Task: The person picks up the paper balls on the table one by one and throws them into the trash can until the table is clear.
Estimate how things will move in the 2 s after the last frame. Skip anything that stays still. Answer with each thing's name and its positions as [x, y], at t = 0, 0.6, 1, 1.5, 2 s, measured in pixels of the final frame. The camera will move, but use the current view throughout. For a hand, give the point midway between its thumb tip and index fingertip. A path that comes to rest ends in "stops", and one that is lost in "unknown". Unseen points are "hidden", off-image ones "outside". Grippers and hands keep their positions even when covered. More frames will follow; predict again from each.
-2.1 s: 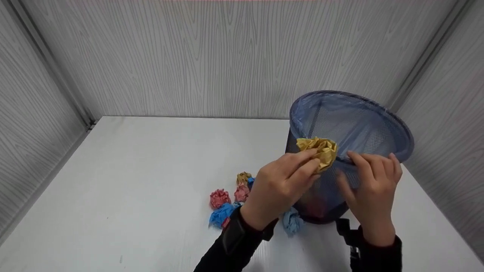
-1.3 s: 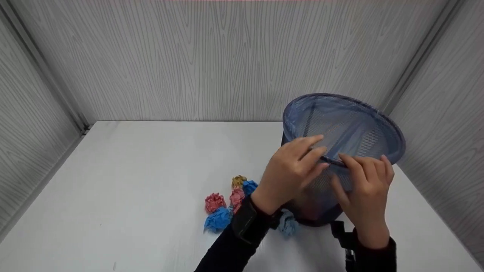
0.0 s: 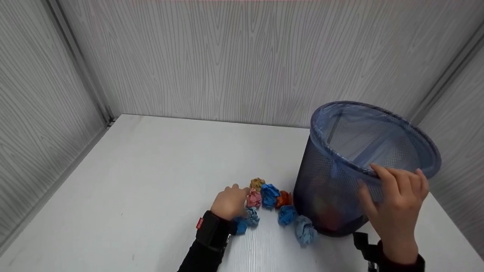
pink paper ball: hidden hidden [241, 207] [242, 210] [251, 188]
left hand: [243, 202] [235, 203] [237, 200] [238, 197] [242, 181]

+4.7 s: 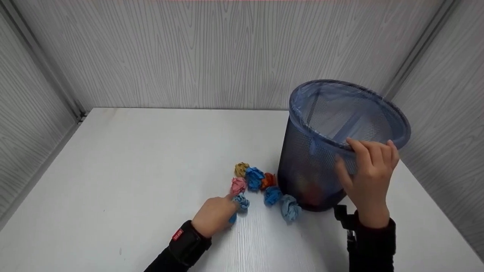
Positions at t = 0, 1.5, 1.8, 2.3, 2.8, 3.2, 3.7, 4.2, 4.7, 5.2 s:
blue paper ball: [232, 218] [265, 186] [269, 189] [277, 187] [375, 146] [373, 136] hidden hidden hidden hidden
left hand: [229, 213] [269, 183] [272, 185] [272, 185] [258, 190] [248, 199] [246, 199] stops
right hand: [341, 145] [313, 168] [271, 191] [278, 190] [374, 152] [371, 140] [364, 145] [317, 171] [279, 177] [264, 179]

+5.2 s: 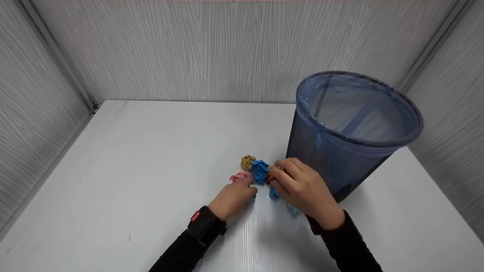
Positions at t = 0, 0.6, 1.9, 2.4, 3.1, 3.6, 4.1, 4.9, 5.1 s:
small light blue paper ball: [253, 197] [258, 190] [263, 179] [323, 167] [386, 128] hidden hidden hidden hidden
light pink paper ball: [240, 178] [240, 178] [240, 178] [240, 178] [240, 178] [240, 178] [248, 177] [250, 192] [250, 191]
left hand: [249, 191] [254, 186] [263, 177] [256, 169] [245, 167] [243, 170] [246, 173] [239, 185] [241, 186]
right hand: [268, 171] [266, 174] [265, 179] [322, 166] [379, 136] [365, 141] [300, 164] [273, 172] [272, 172]

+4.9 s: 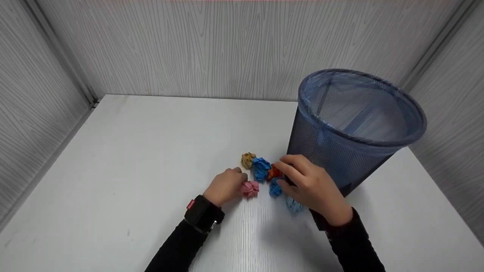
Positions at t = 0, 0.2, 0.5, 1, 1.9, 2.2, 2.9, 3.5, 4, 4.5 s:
light pink paper ball: [250, 189] [250, 188] [258, 174] [267, 174] [285, 167] [358, 148] hidden hidden hidden hidden
left hand: [239, 182] [241, 183] [250, 172] [262, 171] [266, 173] [267, 179] [269, 184] [266, 184] stops
right hand: [274, 169] [273, 170] [274, 169] [272, 173] [291, 166] [364, 148] [392, 131] [354, 150] [286, 180] [286, 196]

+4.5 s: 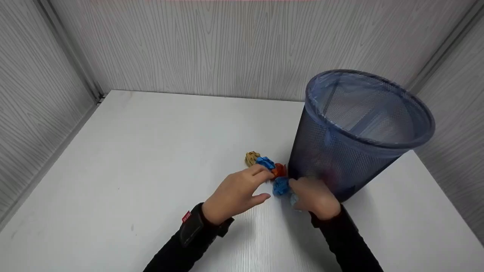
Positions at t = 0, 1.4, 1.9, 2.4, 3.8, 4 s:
large light blue paper ball: [295, 200] [301, 182] [386, 151] [406, 129] hidden hidden
left hand: [269, 184] [269, 186] [270, 188] [270, 188] [275, 184] [280, 184]
right hand: [290, 196] [295, 184] [378, 159] [393, 135] [363, 140] [363, 139]

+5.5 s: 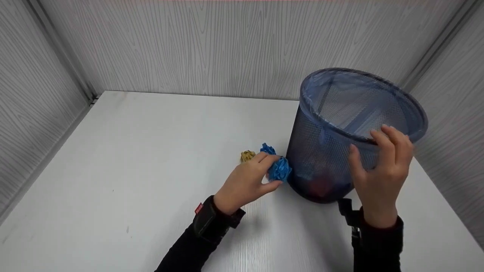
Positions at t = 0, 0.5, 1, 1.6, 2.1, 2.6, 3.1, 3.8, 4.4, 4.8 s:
small blue paper ball: [280, 169] [282, 167] [285, 175] [334, 164] [392, 134] hidden hidden hidden hidden hidden
orange paper ball: [273, 174] [273, 174] [273, 174] [273, 174] [273, 174] [273, 174] [273, 174] [281, 173] [276, 180] [290, 154]
left hand: [278, 168] [281, 165] [285, 171] [283, 170] [282, 170] [281, 171] [266, 164] [277, 170] [270, 176] [285, 154]
right hand: [358, 136] [296, 167] [279, 175] [329, 158] [389, 139] [378, 129] [361, 136] stops

